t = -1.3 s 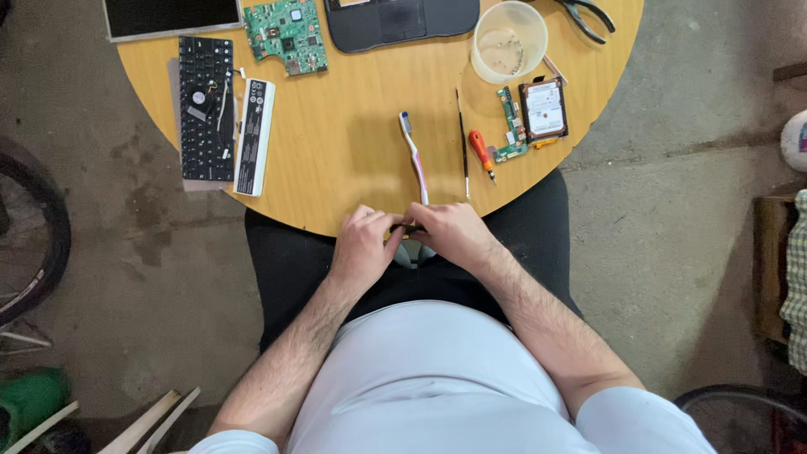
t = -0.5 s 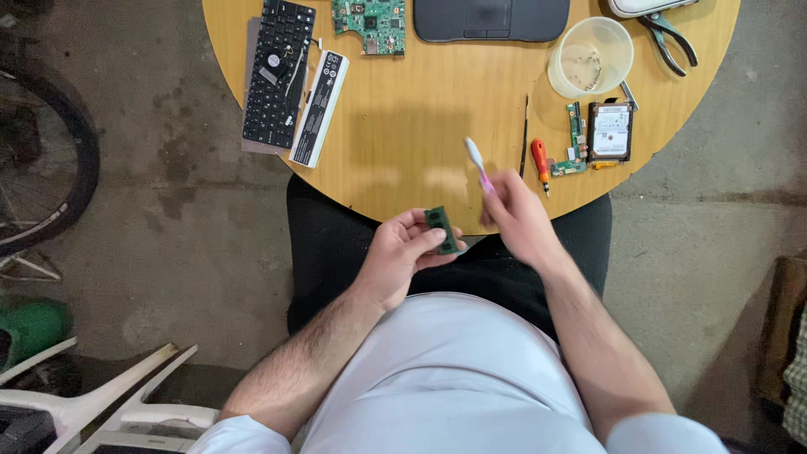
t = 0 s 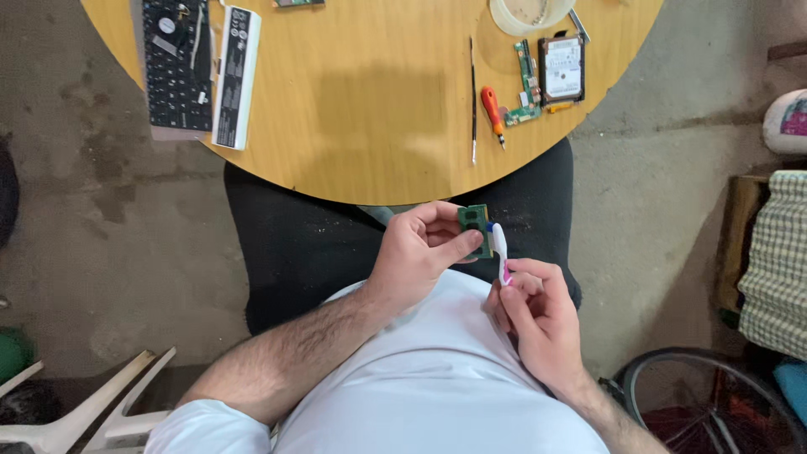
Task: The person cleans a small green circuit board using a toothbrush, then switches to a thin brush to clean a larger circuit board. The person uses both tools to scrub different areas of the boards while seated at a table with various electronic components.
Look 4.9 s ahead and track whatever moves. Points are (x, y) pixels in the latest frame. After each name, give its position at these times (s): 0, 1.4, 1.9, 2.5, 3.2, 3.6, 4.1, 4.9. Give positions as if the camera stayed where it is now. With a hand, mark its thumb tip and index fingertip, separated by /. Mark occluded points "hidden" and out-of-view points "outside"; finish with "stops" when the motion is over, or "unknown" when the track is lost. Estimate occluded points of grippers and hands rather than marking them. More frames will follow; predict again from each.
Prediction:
white and pink toothbrush: (506, 277) (509, 281) (538, 261) (514, 284) (515, 280) (508, 283) (507, 279) (508, 275)
left hand: (480, 239)/(475, 222) (481, 235)/(473, 226) (483, 241)/(478, 228) (476, 238)/(464, 234) (469, 231)/(459, 228) (473, 238)/(463, 233) (478, 247)/(468, 241) (472, 243)/(460, 238)
right hand: (510, 288)/(510, 270) (513, 290)/(512, 283) (539, 275)/(541, 256) (517, 296)/(519, 283) (518, 291)/(518, 278) (512, 292)/(510, 277) (511, 288)/(508, 276) (514, 284)/(510, 271)

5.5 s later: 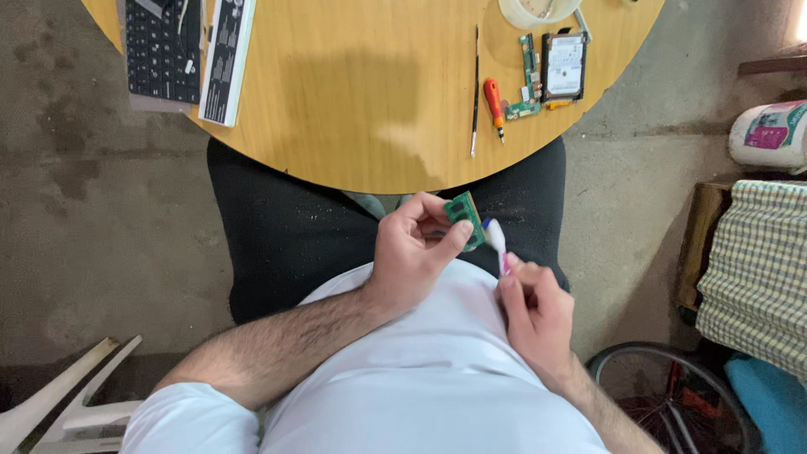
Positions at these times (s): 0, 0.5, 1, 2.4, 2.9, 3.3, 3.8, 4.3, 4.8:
small green RAM circuit board: (464, 221) (467, 226) (463, 222) (463, 220) (467, 222) (452, 206) (460, 225) (463, 227) (463, 220)
white and pink toothbrush: (506, 269) (502, 264) (498, 269) (504, 258) (495, 249) (483, 238) (483, 230) (484, 238) (498, 245)
left hand: (468, 225)/(456, 223) (471, 232)/(460, 228) (466, 229)/(457, 222) (465, 225)/(452, 223) (468, 220)/(464, 196) (449, 202)/(443, 173) (464, 217)/(461, 202) (465, 220)/(466, 205) (460, 213)/(461, 198)
right hand: (512, 278)/(511, 282) (508, 275)/(505, 260) (505, 279)/(502, 267) (509, 269)/(509, 263) (503, 262)/(500, 244) (488, 249)/(486, 230) (489, 240)/(488, 222) (491, 246)/(489, 238) (503, 253)/(502, 246)

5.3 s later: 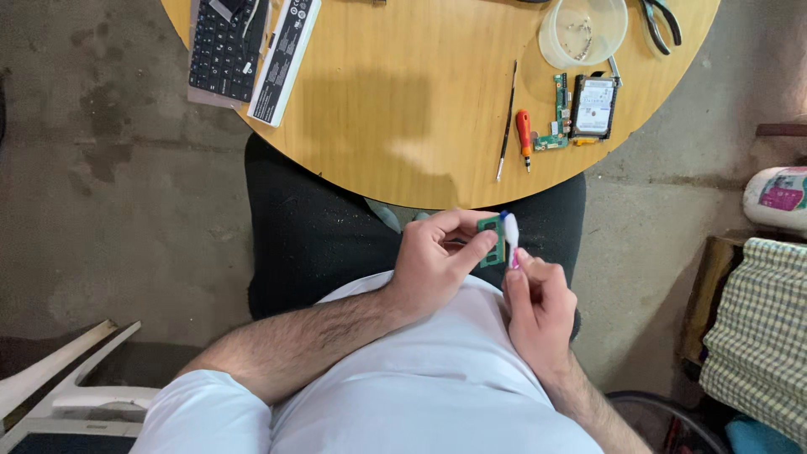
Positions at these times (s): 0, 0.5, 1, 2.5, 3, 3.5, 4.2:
small green RAM circuit board: (490, 240) (489, 244) (485, 241) (509, 265) (513, 275) (514, 248) (503, 217)
white and pink toothbrush: (513, 262) (513, 262) (510, 264) (532, 250) (555, 240) (561, 241) (519, 253)
left hand: (493, 233)/(494, 220) (492, 239)/(496, 226) (488, 236)/(494, 223) (516, 279)/(523, 288) (515, 280)/(533, 263) (501, 272)/(505, 242) (480, 230)/(485, 223)
right hand: (519, 272)/(517, 268) (516, 275)/(517, 264) (514, 276)/(517, 262) (530, 257)/(507, 250) (515, 256)/(523, 239) (528, 246)/(532, 253) (517, 256)/(520, 257)

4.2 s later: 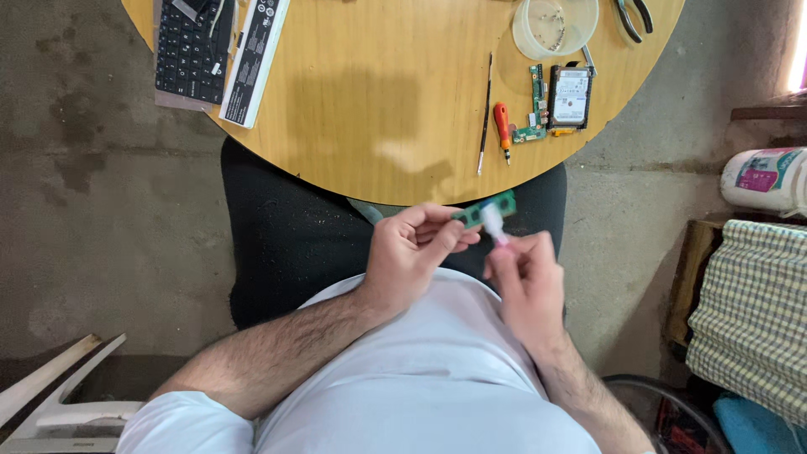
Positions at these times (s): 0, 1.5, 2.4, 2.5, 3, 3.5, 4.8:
small green RAM circuit board: (484, 211) (485, 213) (469, 236) (465, 236) (476, 243) (457, 226) (459, 225)
white and pink toothbrush: (503, 246) (479, 250) (511, 216) (518, 215) (523, 230) (489, 253) (495, 262)
right hand: (501, 249)/(504, 250) (482, 252)/(481, 254) (484, 225)/(489, 242) (498, 215)/(486, 227) (485, 254)/(489, 242) (497, 254)/(479, 230) (498, 267)/(495, 249)

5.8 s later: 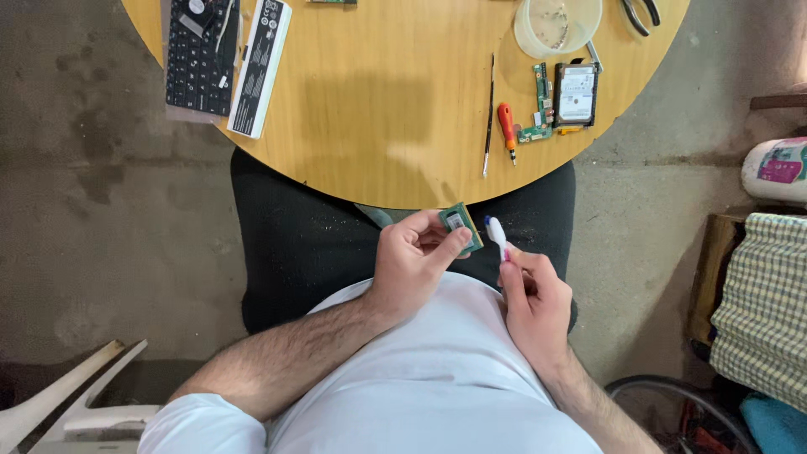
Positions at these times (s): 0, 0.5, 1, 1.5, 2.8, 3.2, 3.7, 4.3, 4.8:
small green RAM circuit board: (460, 228) (461, 233) (462, 234) (459, 231) (463, 237) (452, 223) (471, 245) (460, 240) (455, 232)
white and pink toothbrush: (506, 257) (506, 257) (494, 260) (498, 262) (493, 242) (486, 252) (524, 217) (498, 244) (497, 254)
left hand: (467, 232)/(463, 230) (465, 237)/(461, 224) (461, 228)/(460, 214) (457, 222)/(457, 213) (464, 227)/(463, 224) (449, 214)/(451, 209) (473, 236)/(472, 231) (460, 230)/(462, 228) (452, 223)/(453, 223)
right hand: (510, 265)/(507, 254) (513, 265)/(508, 250) (501, 267)/(495, 247) (509, 268)/(508, 243) (500, 249)/(495, 225) (491, 260)/(486, 252) (530, 226)/(522, 218) (506, 253)/(502, 230) (506, 262)/(500, 249)

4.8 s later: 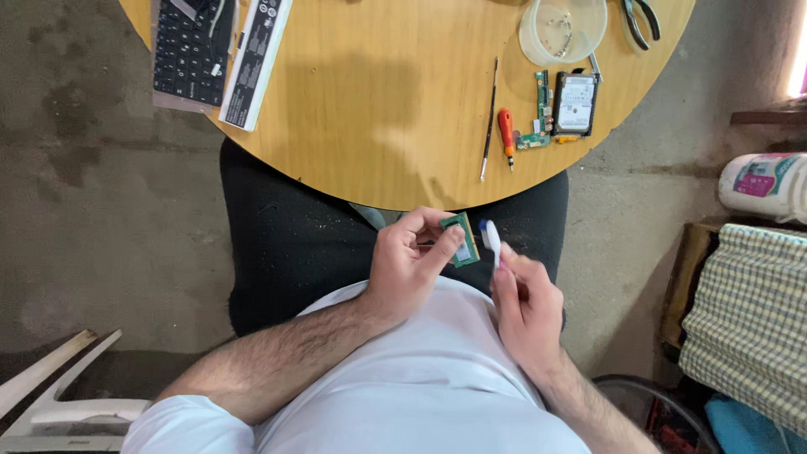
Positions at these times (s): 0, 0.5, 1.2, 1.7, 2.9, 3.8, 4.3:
right hand: (506, 271)/(502, 257) (503, 262)/(503, 236) (494, 270)/(490, 247) (498, 259)/(497, 232) (506, 255)/(502, 234) (497, 256)/(495, 236) (498, 258)/(492, 239)

